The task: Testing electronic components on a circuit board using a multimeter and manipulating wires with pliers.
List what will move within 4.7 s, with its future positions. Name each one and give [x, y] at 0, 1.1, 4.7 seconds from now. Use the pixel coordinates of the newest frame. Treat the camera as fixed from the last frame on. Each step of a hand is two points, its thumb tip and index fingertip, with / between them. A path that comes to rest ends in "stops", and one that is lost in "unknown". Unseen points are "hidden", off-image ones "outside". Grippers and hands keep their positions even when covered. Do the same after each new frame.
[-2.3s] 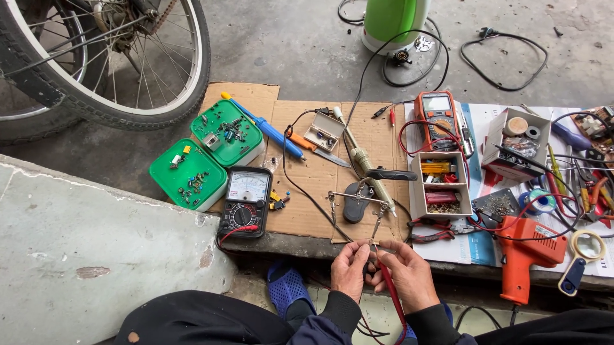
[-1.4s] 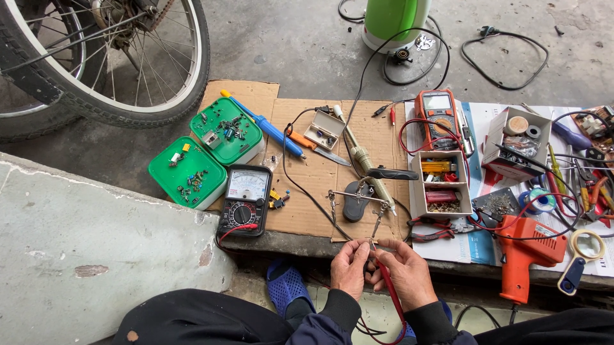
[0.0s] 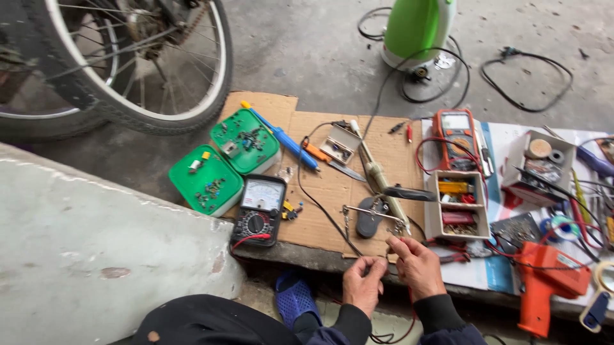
red multimeter probe: [405, 273] [393, 265] hidden
left hand: [382, 262]/[384, 266] [361, 276]/[362, 275] [299, 193]/[299, 197]
right hand: [394, 241]/[392, 247] [371, 263]/[371, 263] unknown

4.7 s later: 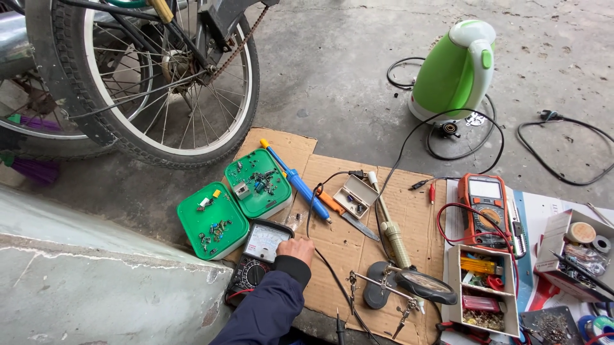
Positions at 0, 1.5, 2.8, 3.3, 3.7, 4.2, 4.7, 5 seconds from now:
black multimeter probe: hidden [439, 326] [480, 337] outside hidden hidden hidden hidden
red-handled needle-nose pliers: [470, 336] [470, 336] [470, 336] [470, 336] [485, 341] outside outside outside
small electronic component with wire leads: hidden [346, 285] [410, 321] [419, 305] outside outside outside outside
left hand: [301, 245]/[302, 248] [343, 292]/[343, 286] [399, 320]/[398, 316] [404, 301]/[408, 299] outside outside outside outside

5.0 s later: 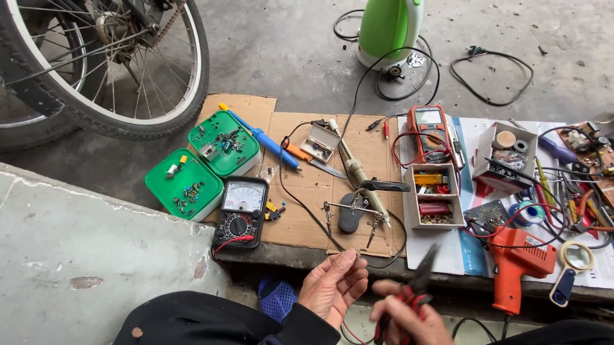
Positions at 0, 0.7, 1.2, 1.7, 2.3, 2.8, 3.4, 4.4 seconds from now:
red-handled needle-nose pliers: [410, 292] [374, 289] [378, 287] [380, 287] [380, 287] [378, 287] [394, 313] [397, 325]
small electronic component with wire leads: [359, 252] [362, 252] [365, 252] [366, 255] [367, 256] [368, 255] [369, 263] [372, 274]
left hand: [346, 255]/[352, 257] [355, 259]/[358, 261] [360, 259]/[363, 259] [361, 261]/[362, 261] [362, 263]/[362, 263] [362, 263]/[364, 262] [359, 263]/[356, 259] [364, 266]/[364, 266]
right hand: [393, 303]/[379, 288] [364, 303]/[366, 283] [370, 297]/[368, 283] [371, 299]/[375, 277] [375, 299]/[377, 277] [369, 299]/[374, 280] [387, 324]/[372, 315] [390, 335]/[373, 341]

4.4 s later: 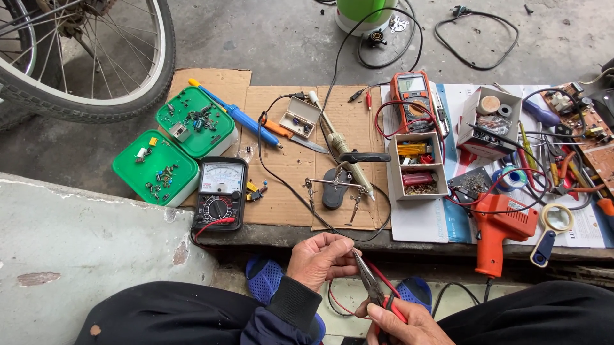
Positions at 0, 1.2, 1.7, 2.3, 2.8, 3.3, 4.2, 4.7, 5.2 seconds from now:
red multimeter probe: [382, 278] [382, 278] [382, 278] [382, 278] [382, 278] [382, 278] [382, 278] [382, 278] [371, 268]
red-handled needle-nose pliers: [381, 298] [384, 295] [386, 295] [416, 253] [419, 213] stops
small electronic component with wire leads: [356, 250] [359, 245] [359, 243] [357, 240] [343, 231] [348, 229] stops
left hand: [347, 242]/[348, 242] [348, 239]/[358, 246] [347, 239]/[355, 245] [348, 240]/[351, 246] [339, 234]/[341, 234] [342, 232]/[343, 237] [346, 227]/[348, 232] [346, 226]/[347, 231] [334, 236]/[337, 239]
right hand: [374, 308]/[358, 315] [377, 308]/[366, 319] [377, 305]/[368, 315] [413, 240]/[406, 243] [374, 219]/[378, 214] [351, 205]/[347, 212] [351, 203]/[346, 215] [355, 205]/[347, 213] [371, 276]/[385, 270]

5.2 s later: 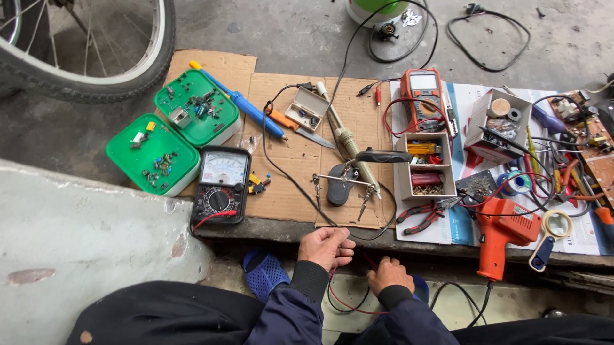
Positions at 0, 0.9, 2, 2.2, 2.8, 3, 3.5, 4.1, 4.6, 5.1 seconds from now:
red multimeter probe: [372, 265] [356, 303] [383, 254] [378, 252] [376, 251] stops
black multimeter probe: hidden [349, 273] [334, 231] [334, 234] [346, 237] [348, 237] [347, 237] [351, 237] stops
left hand: [343, 232]/[345, 236] [348, 255]/[351, 272] [340, 224]/[349, 227] [342, 231]/[342, 217] [353, 230]/[356, 227] [354, 231]/[357, 226] [354, 230]/[353, 227] [355, 230]/[359, 227] stops
right hand: [372, 273]/[385, 267] [355, 321]/[355, 319] [385, 233]/[377, 226] [381, 235]/[375, 221] [380, 233]/[373, 222] [378, 234]/[370, 223] [377, 236]/[371, 224] [376, 235]/[369, 222] [375, 236]/[367, 223] [375, 238]/[365, 226]

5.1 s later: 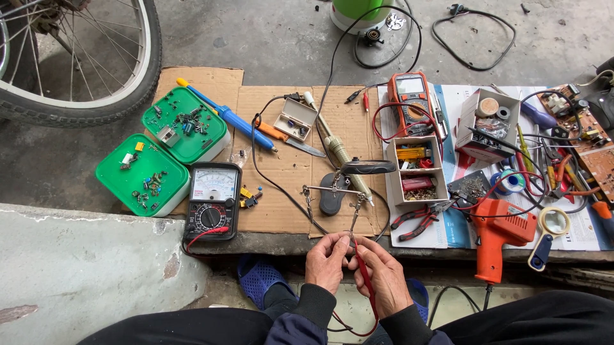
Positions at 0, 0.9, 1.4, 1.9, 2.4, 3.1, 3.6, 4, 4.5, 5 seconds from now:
red multimeter probe: [362, 265] [362, 266] [361, 267] [361, 267] [362, 267] [365, 268] [369, 265] [394, 254] [361, 277] [385, 270]
black multimeter probe: [343, 249] [345, 249] [344, 249] [344, 249] [344, 249] [345, 261] [343, 268] stops
right hand: [364, 249]/[354, 237] [365, 249]/[352, 239] [364, 250]/[352, 239] [363, 250]/[352, 239] [363, 249]/[352, 239] [367, 250]/[356, 243] [369, 252]/[362, 245] [391, 250]/[392, 226] [373, 290]/[359, 251] [368, 260]/[372, 243]

